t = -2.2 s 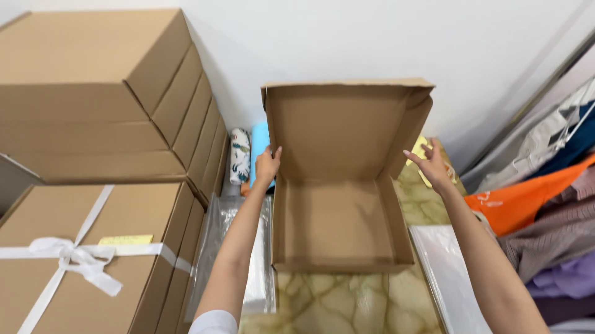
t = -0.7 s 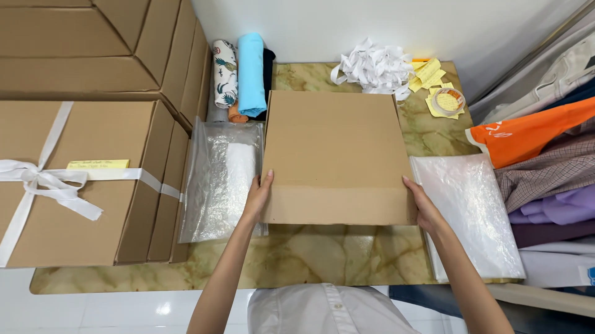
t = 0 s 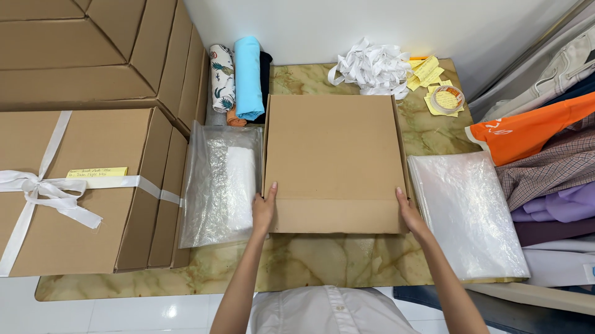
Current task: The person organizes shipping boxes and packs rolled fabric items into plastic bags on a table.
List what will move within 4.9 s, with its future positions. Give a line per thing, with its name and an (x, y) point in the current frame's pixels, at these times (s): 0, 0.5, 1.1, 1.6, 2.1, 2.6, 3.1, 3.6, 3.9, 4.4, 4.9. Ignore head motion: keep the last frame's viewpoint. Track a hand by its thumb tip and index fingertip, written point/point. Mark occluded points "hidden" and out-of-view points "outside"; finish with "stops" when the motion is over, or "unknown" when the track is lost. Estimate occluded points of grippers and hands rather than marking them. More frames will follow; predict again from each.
plain brown cardboard mailer box: (335, 162) (333, 163) (334, 154) (332, 153) (337, 101) outside outside outside outside outside outside
left hand: (275, 180)/(258, 194) (273, 184)/(259, 196) (274, 184)/(259, 194) (270, 179)/(256, 190) (242, 139)/(243, 149) outside outside outside outside outside outside
right hand: (394, 183)/(406, 198) (397, 187)/(410, 189) (314, 214)/(314, 183) (398, 180)/(405, 182) (427, 141)/(428, 145) outside outside outside outside outside outside

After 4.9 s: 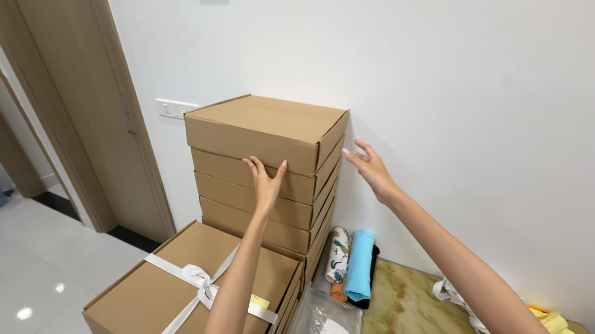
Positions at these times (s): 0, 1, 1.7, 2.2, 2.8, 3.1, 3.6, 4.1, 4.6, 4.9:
plain brown cardboard mailer box: (266, 132) (282, 145) hidden hidden hidden hidden hidden hidden hidden hidden
clear plastic zip bag: (330, 315) (330, 315) outside outside outside outside outside outside outside outside
left hand: (285, 163)/(253, 157) (376, 289)/(378, 287) outside outside outside outside outside outside outside outside
right hand: (342, 148)/(358, 141) (483, 332)/(485, 321) outside outside outside outside outside outside outside outside

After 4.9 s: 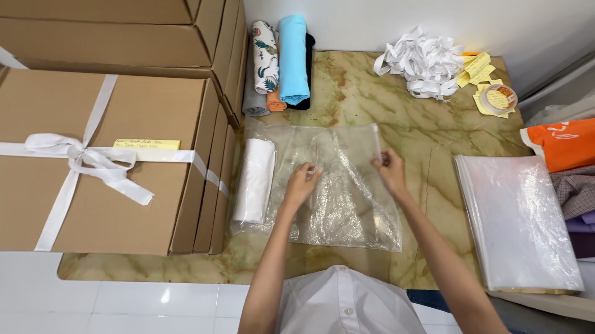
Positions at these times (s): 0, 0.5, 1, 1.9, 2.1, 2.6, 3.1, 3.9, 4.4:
clear plastic zip bag: (324, 187) (323, 190) (316, 193) (320, 187) (320, 187) (317, 184) (310, 178) (330, 168) (327, 170)
left hand: (324, 172)/(318, 168) (336, 157)/(339, 146) (328, 156)/(334, 158) (272, 111)/(278, 115) (271, 114)/(277, 118) (328, 143)/(321, 145) (357, 165)/(356, 175) (347, 158)/(366, 165) (262, 175)/(257, 165)
right hand: (371, 161)/(374, 153) (361, 166)/(360, 157) (327, 157)/(335, 155) (408, 199)/(417, 205) (413, 205)/(420, 208) (395, 199)/(404, 202) (358, 189)/(361, 176) (335, 161)/(329, 162) (297, 175)/(290, 181)

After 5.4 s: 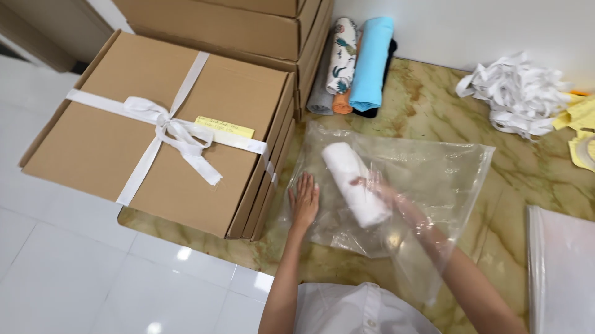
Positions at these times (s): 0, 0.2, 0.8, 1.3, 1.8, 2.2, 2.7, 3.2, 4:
clear plastic zip bag: (389, 202) (381, 206) (374, 208) (374, 208) (374, 208) (374, 208) (372, 198) (386, 203) (379, 191)
white rolled fabric: (356, 184) (408, 208) (481, 200) (383, 118) (342, 44) stops
left hand: (317, 185)/(312, 174) (323, 194)/(312, 177) (396, 194)/(387, 183) (376, 143)/(363, 138) (340, 60)/(326, 69) (343, 85)/(321, 87) (321, 153)/(314, 136) (313, 163)/(312, 161) (314, 116)/(312, 122)
right hand: (354, 183)/(346, 183) (415, 218)/(400, 209) (476, 191)/(484, 191) (386, 121)/(395, 116) (407, 162)/(405, 156) (416, 166)/(417, 161) (434, 213)/(446, 221) (443, 186)/(457, 171) (436, 163)/(448, 150)

